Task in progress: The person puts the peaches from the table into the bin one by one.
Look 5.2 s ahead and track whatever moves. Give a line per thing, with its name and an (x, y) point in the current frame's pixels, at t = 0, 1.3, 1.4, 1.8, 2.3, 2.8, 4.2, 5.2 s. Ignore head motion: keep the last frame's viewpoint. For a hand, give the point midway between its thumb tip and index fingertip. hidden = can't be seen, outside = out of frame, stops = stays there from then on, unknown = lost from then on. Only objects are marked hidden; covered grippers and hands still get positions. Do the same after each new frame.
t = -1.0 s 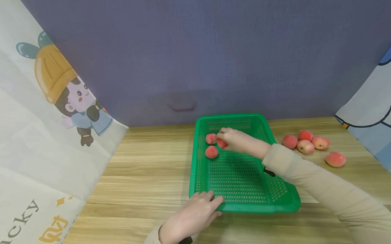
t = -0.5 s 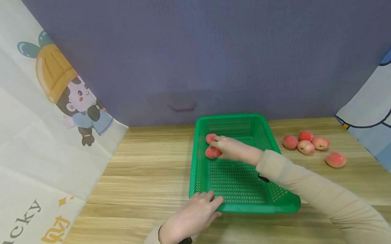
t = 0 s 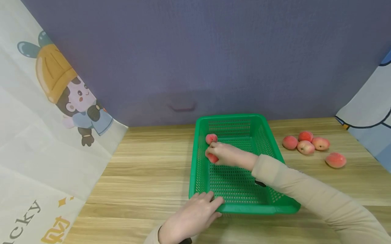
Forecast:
pink-red peach: (213, 157) (212, 167) (212, 167) (211, 168) (211, 168) (211, 167) (204, 178) (204, 178)
left hand: (224, 213) (224, 213) (224, 213) (224, 213) (224, 213) (224, 213) (220, 218) (207, 232)
right hand: (213, 160) (213, 171) (212, 171) (211, 172) (211, 172) (210, 171) (216, 154) (248, 153)

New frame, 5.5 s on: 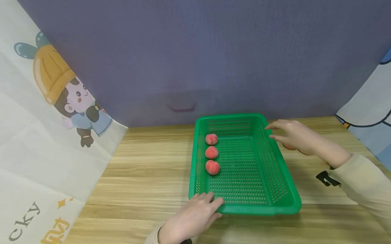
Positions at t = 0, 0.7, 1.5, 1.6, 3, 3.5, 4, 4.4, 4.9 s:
pink-red peach: (340, 132) (340, 132) (340, 132) (340, 132) (340, 132) (334, 149) (331, 159) (330, 157) (326, 153)
right hand: (271, 133) (301, 135) (320, 144) (322, 145) unknown

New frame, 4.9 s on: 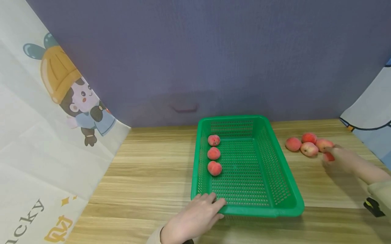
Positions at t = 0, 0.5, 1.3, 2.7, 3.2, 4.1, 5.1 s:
pink-red peach: (330, 156) (323, 153) (317, 143) (289, 129) (266, 128) (243, 140) (228, 149)
left hand: (227, 214) (227, 214) (227, 214) (227, 214) (226, 214) (220, 223) (223, 219)
right hand: (329, 158) (322, 155) (316, 145) (288, 130) (265, 130) (241, 142) (227, 153)

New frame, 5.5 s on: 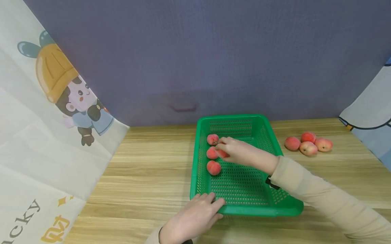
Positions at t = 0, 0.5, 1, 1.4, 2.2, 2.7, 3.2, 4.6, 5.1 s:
pink-red peach: (222, 153) (219, 163) (215, 172) (215, 178) (214, 185) (214, 187) stops
right hand: (222, 155) (218, 165) (215, 177) (215, 182) (215, 190) (216, 192) (215, 193) stops

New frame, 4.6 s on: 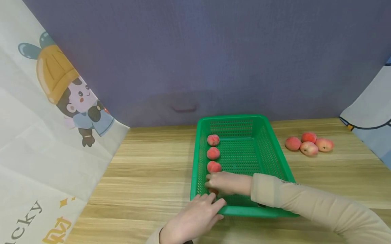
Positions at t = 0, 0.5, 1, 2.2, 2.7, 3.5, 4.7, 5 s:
left hand: (226, 216) (225, 216) (226, 216) (214, 230) stops
right hand: (214, 194) (213, 193) (211, 185) (217, 177) (237, 162) (272, 137) (289, 143) (290, 146)

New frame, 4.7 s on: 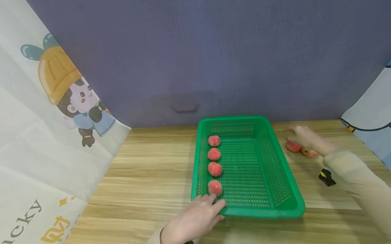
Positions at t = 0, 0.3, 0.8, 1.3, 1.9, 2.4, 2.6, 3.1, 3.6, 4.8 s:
pink-red peach: (293, 146) (293, 146) (293, 145) (293, 144) (291, 144) (287, 142) (287, 140) (288, 134) (290, 126) (265, 115)
right hand: (288, 134) (290, 137) (289, 142) (290, 144) (290, 144) (291, 142) (292, 140) (290, 136) (293, 125) (263, 116)

